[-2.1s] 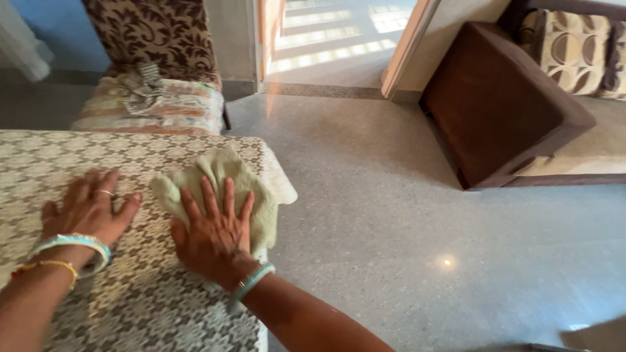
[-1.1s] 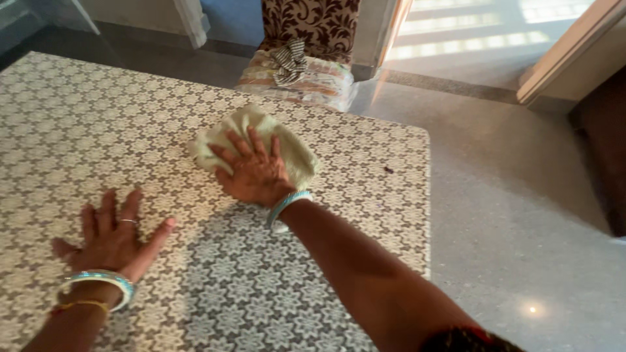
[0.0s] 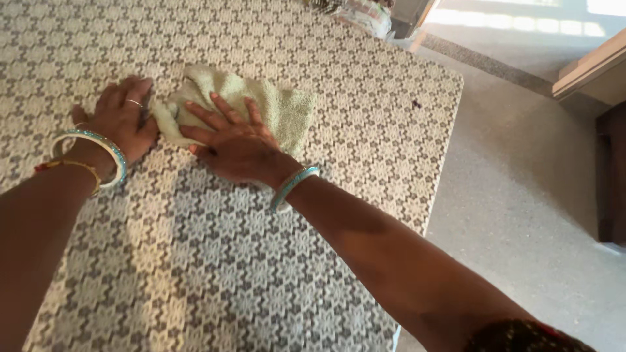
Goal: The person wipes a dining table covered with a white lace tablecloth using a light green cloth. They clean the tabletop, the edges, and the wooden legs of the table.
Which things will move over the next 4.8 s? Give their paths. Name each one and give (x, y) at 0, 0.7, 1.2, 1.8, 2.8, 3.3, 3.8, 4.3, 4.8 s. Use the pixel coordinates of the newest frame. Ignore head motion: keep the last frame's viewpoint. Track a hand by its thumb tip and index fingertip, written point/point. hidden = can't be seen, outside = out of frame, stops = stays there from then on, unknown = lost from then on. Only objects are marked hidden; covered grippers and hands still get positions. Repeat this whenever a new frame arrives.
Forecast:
light green cloth: (240, 117) (132, 139) (66, 158) (9, 320) outside outside outside outside outside
left hand: (159, 124)/(144, 84) outside outside outside outside outside outside outside outside
right hand: (195, 152)/(178, 126) (65, 175)/(53, 143) outside outside outside outside outside outside outside

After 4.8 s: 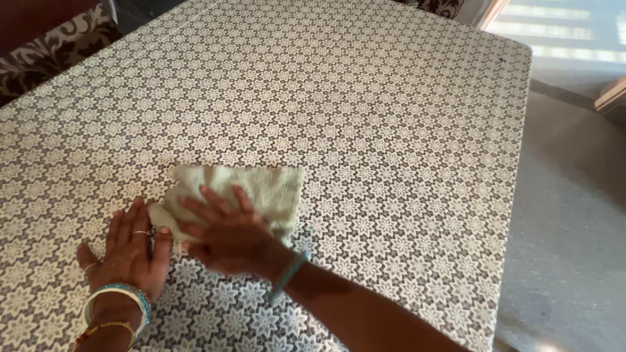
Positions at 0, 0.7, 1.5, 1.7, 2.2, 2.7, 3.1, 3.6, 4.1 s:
light green cloth: (231, 203) (226, 194) (233, 290) (242, 309) (150, 338) outside (148, 320) outside (143, 351)
left hand: (164, 234)/(144, 206) (163, 217)/(148, 192) (172, 235)/(181, 222) (182, 277)/(180, 265) outside/(24, 301) outside (116, 325)/(121, 295) outside (209, 351)/(167, 281)
right hand: (181, 249)/(167, 216) (177, 220)/(177, 188) (165, 335)/(182, 281) outside/(187, 323) (145, 316)/(152, 294) outside/(175, 343) outside/(151, 336) outside (180, 319)/(186, 280)

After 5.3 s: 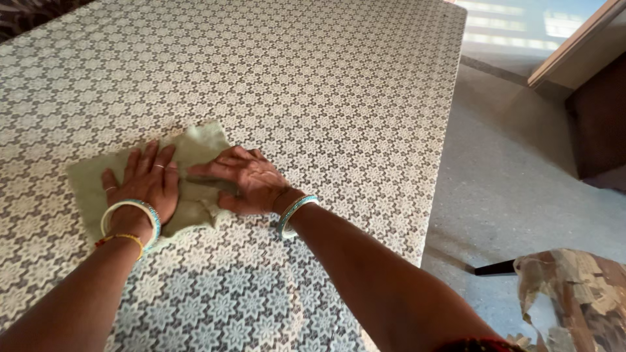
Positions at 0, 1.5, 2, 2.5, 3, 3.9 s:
light green cloth: (156, 186) (124, 170) (127, 202) (62, 301) (72, 240) (66, 303)
left hand: (172, 167)/(167, 146) (170, 160)/(132, 131) (179, 193)/(140, 156) (136, 285)/(90, 240) (132, 218)/(85, 191) (143, 287)/(92, 235)
right hand: (222, 202)/(200, 178) (210, 189)/(205, 154) (216, 168)/(215, 140) (159, 274)/(142, 228) (162, 247)/(165, 206) (171, 225)/(181, 179)

